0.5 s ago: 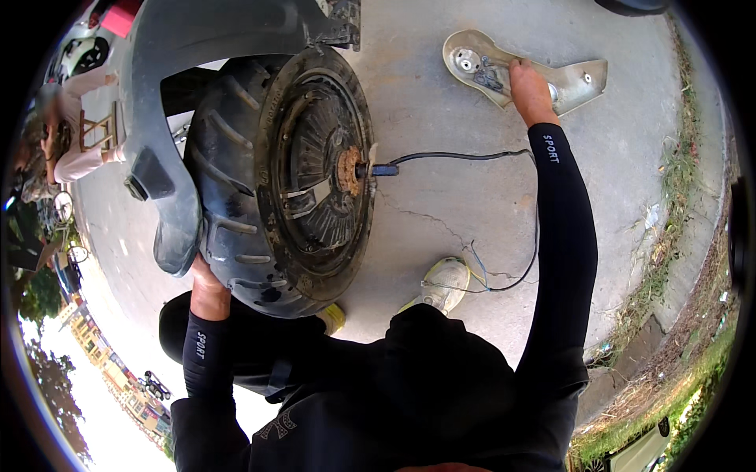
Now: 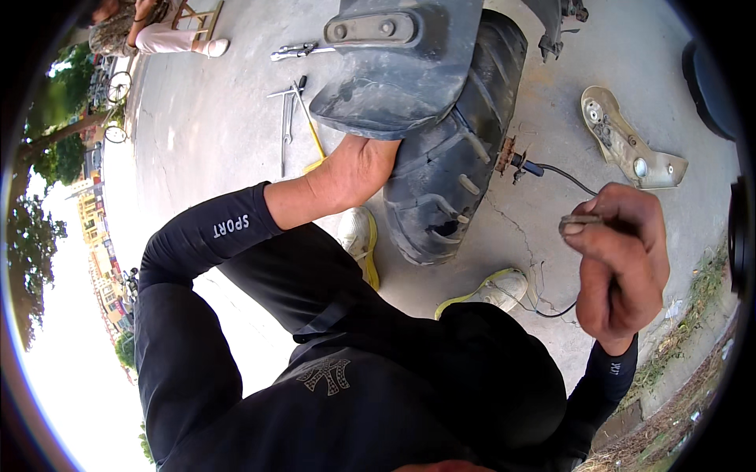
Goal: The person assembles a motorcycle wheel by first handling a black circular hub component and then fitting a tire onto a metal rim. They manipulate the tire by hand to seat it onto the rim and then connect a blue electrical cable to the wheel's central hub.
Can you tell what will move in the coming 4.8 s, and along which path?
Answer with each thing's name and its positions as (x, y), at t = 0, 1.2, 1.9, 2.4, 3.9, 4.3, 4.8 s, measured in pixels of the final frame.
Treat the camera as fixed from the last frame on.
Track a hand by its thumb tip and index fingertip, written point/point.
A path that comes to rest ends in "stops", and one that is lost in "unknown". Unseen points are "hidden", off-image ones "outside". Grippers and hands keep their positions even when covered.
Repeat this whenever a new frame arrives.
motorcycle wheel with black tire and hub motor: (455, 153) (406, 203) (395, 184) (452, 186) (457, 125) (446, 123) (457, 121)
small metal axle washer: (580, 221) (424, 175) hidden hidden hidden hidden hidden
left hand: (388, 136)/(416, 103) (414, 208)/(419, 149) (406, 173)/(403, 132) (407, 124)/(421, 126) (395, 93)/(405, 88) (374, 86)/(384, 83) (385, 87)/(397, 87)
right hand: (587, 214)/(578, 201) (442, 186)/(425, 153) (425, 183)/(413, 153) (424, 187)/(403, 166) (557, 167)/(572, 151) (543, 121)/(532, 141) (532, 109)/(527, 129)

